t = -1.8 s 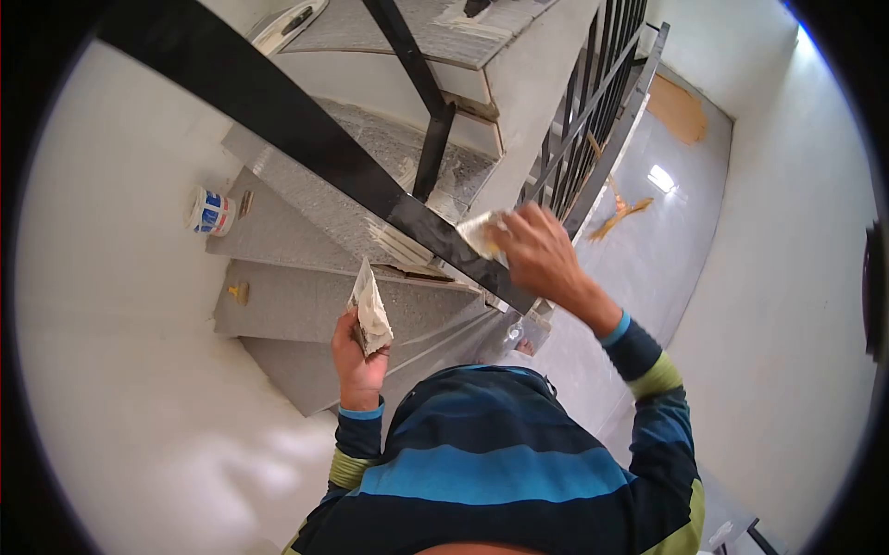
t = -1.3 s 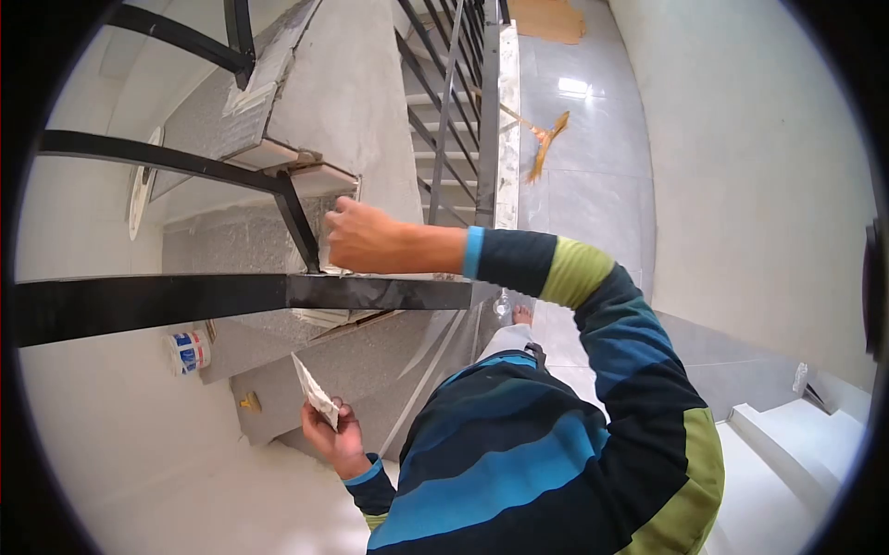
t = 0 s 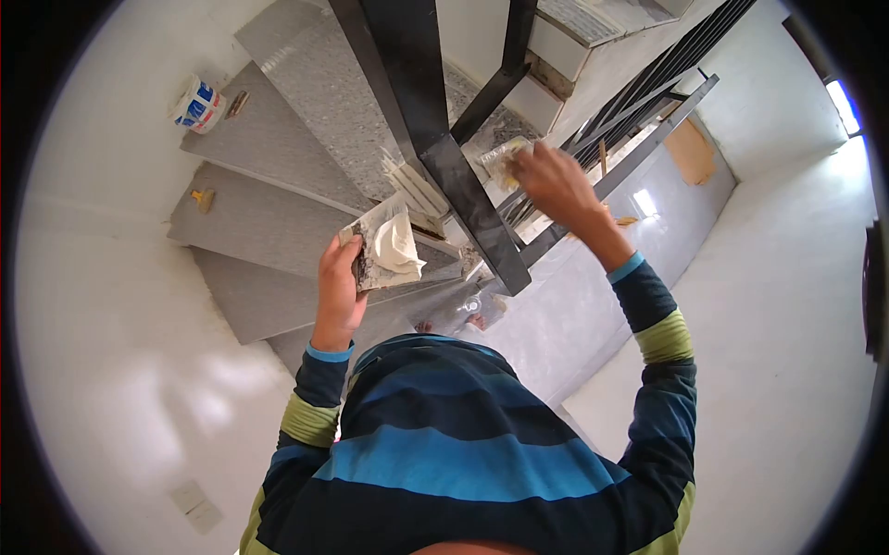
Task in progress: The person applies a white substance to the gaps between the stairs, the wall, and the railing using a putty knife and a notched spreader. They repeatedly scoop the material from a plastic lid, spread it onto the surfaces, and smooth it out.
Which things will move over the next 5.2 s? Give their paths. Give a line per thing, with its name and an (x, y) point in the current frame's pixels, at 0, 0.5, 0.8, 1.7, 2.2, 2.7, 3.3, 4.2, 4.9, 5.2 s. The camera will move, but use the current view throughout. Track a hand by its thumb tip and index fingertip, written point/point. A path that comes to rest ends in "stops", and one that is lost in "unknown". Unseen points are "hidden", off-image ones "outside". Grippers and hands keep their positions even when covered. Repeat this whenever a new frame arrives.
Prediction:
wide metal putty scraper: (382, 246) (368, 256) (371, 256) (363, 268) (388, 274) (427, 262) (398, 244) (389, 256) (381, 264) (378, 271)
yellow notched spreader: (504, 164) (490, 156) (505, 152) (489, 152) (512, 163) (493, 258) (423, 299) (401, 314) (395, 318) (392, 325)
left hand: (354, 234)/(367, 221) (339, 248)/(350, 237) (344, 250)/(355, 236) (335, 263)/(346, 251) (363, 264)/(375, 246) (408, 254)/(432, 245) (371, 241)/(382, 227) (362, 242)/(376, 236) (355, 252)/(365, 242) (348, 259)/(360, 249)
right hand: (528, 173)/(523, 168) (517, 150)/(493, 150) (530, 150)/(501, 149) (519, 149)/(492, 148) (531, 170)/(519, 161) (507, 285)/(496, 255) (470, 289)/(452, 255) (504, 169)/(486, 148) (493, 161)/(465, 142) (506, 175)/(475, 158)

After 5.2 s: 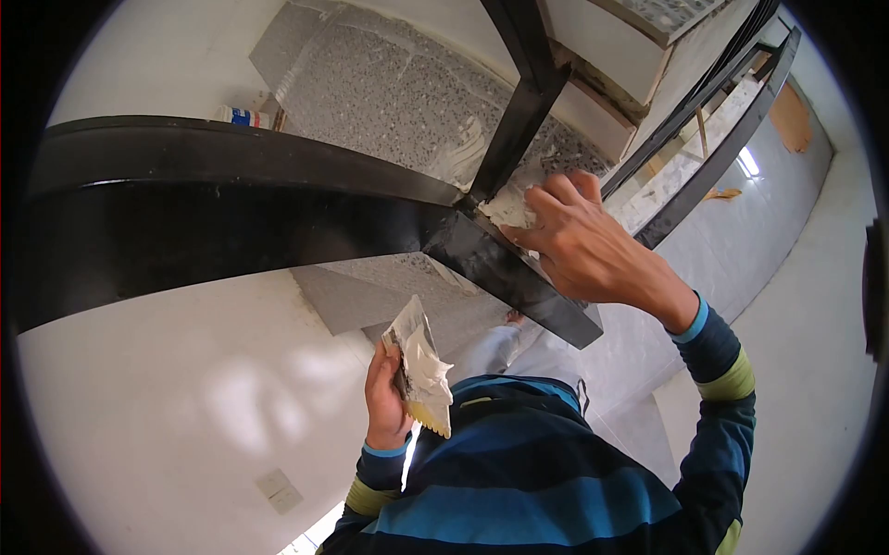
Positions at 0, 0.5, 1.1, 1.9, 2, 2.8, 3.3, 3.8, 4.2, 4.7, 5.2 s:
wide metal putty scraper: (417, 352) (471, 368) (480, 357) (446, 353) (445, 353) (440, 369) (428, 368) (435, 368) (442, 366) (477, 357) (488, 351)
yellow notched spreader: (429, 412) (465, 434) (469, 428) (446, 418) (446, 417) (438, 428) (424, 433) (433, 430) (439, 432) (465, 431) (480, 421)
left hand: (382, 347)/(397, 327) (436, 345)/(458, 323) (445, 336)/(467, 314) (414, 348)/(430, 325) (416, 347)/(432, 324) (412, 351)/(433, 339) (422, 345)/(438, 348) (414, 354)/(438, 340) (422, 347)/(445, 336) (443, 340)/(467, 318) (458, 327)/(475, 304)
right hand: (558, 246)/(513, 226) (564, 366)/(499, 330) (572, 360)/(518, 354) (534, 211)/(506, 204) (534, 204)/(514, 192) (575, 210)/(528, 192) (577, 311)/(523, 287) (546, 214)/(496, 198) (572, 238)/(522, 222) (571, 383)/(507, 364) (579, 378)/(534, 351)

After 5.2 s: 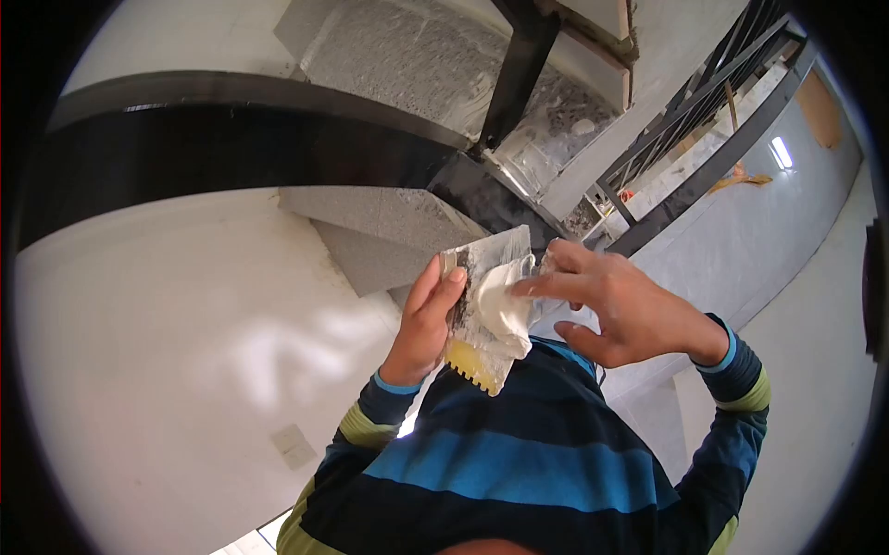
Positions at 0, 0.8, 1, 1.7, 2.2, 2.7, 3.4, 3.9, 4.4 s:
wide metal putty scraper: (489, 291) (445, 299) (443, 299) (460, 293) (467, 292) (446, 289) (445, 290) (449, 294) (467, 297)
yellow notched spreader: (476, 364) (444, 362) (441, 360) (453, 364) (459, 361) (441, 356) (440, 357) (443, 363) (447, 375)
left hand: (459, 264)/(478, 246) (414, 287)/(433, 271) (411, 288)/(430, 274) (431, 279)/(452, 258) (439, 272)/(464, 255) (412, 282)/(433, 266) (410, 282)/(432, 266) (413, 285)/(436, 270) (439, 275)/(464, 263)
right hand: (577, 322)/(528, 287) (539, 186)/(514, 150) (555, 198)/(518, 164) (591, 238)/(538, 203) (556, 325)/(500, 313) (559, 200)/(528, 159) (542, 176)/(511, 153) (586, 229)/(543, 209) (590, 316)/(551, 293)

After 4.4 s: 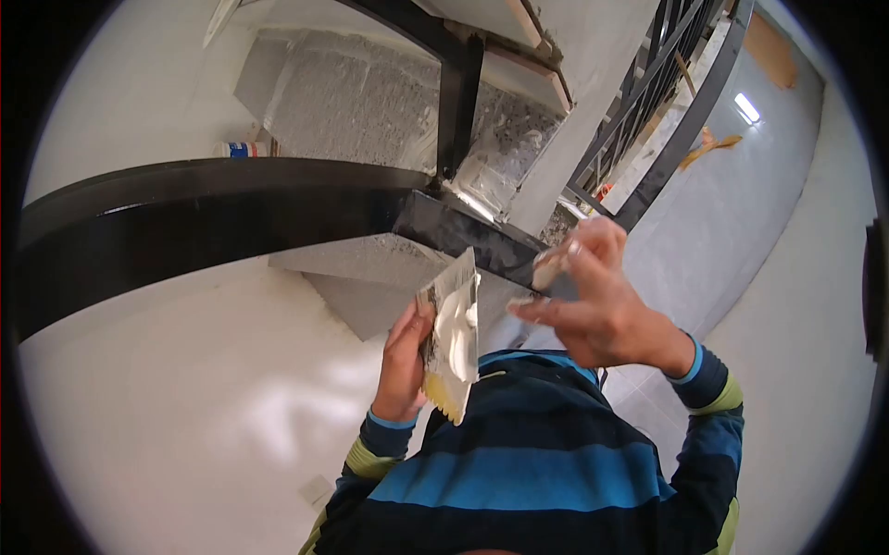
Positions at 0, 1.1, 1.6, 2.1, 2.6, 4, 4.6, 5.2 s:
wide metal putty scraper: (450, 319) (434, 309) (417, 321) (395, 331) (392, 334) (357, 326) (374, 331) (358, 332)
yellow notched spreader: (444, 395) (443, 377) (425, 383) (403, 389) (397, 387) (372, 351) (390, 344) (369, 347)
left hand: (419, 303)/(443, 288) (412, 288)/(428, 279) (390, 304)/(412, 293) (365, 320)/(381, 304) (362, 326)/(379, 307) (345, 333)/(350, 324) (366, 339)/(369, 332) (345, 334)/(348, 328)
right hand: (565, 313)/(519, 300) (525, 191)/(514, 150) (495, 207)/(488, 176) (503, 201)/(481, 171) (499, 179)/(478, 153) unknown

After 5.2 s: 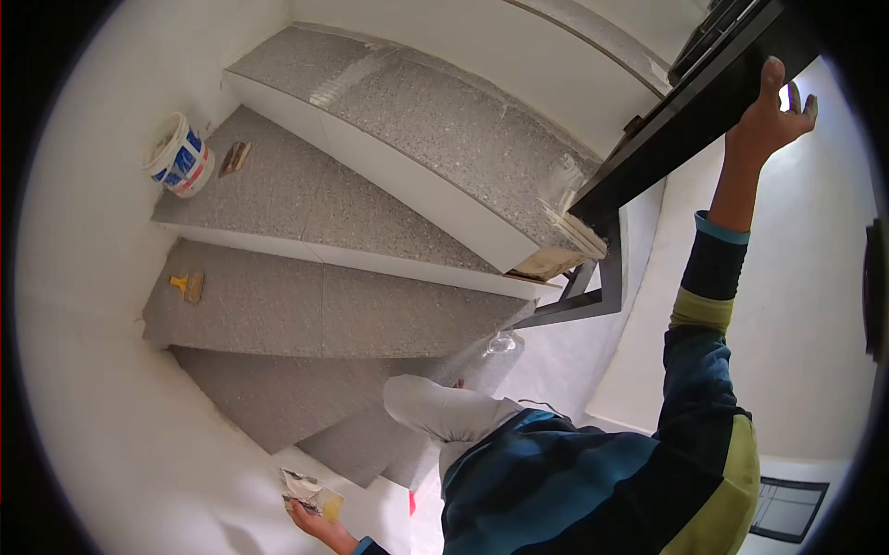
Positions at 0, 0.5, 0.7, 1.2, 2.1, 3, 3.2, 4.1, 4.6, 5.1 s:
wide metal putty scraper: (303, 490) (204, 450) (169, 463) (144, 382) (213, 8) outside outside hidden outside outside
yellow notched spreader: (329, 506) (230, 483) (198, 504) (155, 423) (167, 39) outside outside outside outside outside
left hand: (290, 497)/(283, 487) (183, 452)/(185, 441) (144, 461)/(152, 451) (120, 373)/(128, 362) outside/(225, 4) outside unknown
right hand: (770, 65)/(808, 104) (748, 85)/(795, 98) (801, 128)/(781, 112) (807, 124)/(774, 115) unknown

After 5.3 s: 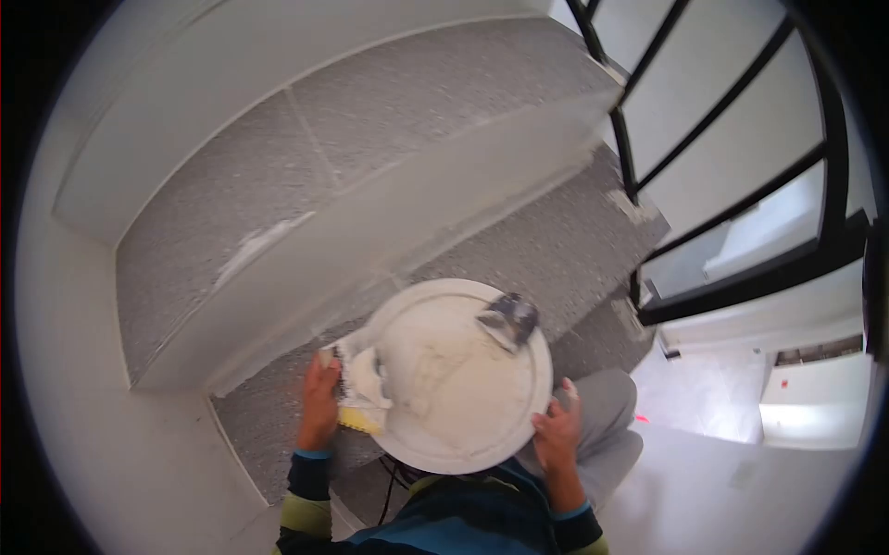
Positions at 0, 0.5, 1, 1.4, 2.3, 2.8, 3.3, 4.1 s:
wide metal putty scraper: (357, 375) (383, 346) (459, 330) (501, 304) (570, 327) (527, 319) (556, 268) (607, 226)
yellow notched spreader: (361, 416) (387, 388) (458, 384) (509, 360) (580, 363) (577, 349) (433, 171) (437, 160)
round white plastic lid: (456, 375) (529, 202) (403, 124) (391, 148) stops
small dark plastic scoop: (508, 321) (632, 123) (471, 68) (455, 83) stops
left hand: (337, 359)/(342, 346) (357, 328)/(370, 308) (429, 320)/(438, 303) (477, 310)/(493, 297) (552, 338)/(552, 324) (509, 305)/(526, 297) (539, 281)/(541, 269) (589, 210)/(594, 211)
right hand: (536, 414)/(565, 379) (682, 279)/(684, 237) (516, 143)/(537, 135) (522, 383)/(529, 350) (588, 371)/(586, 354) (602, 373)/(599, 352) (526, 174)/(549, 154) (632, 327)/(646, 310)

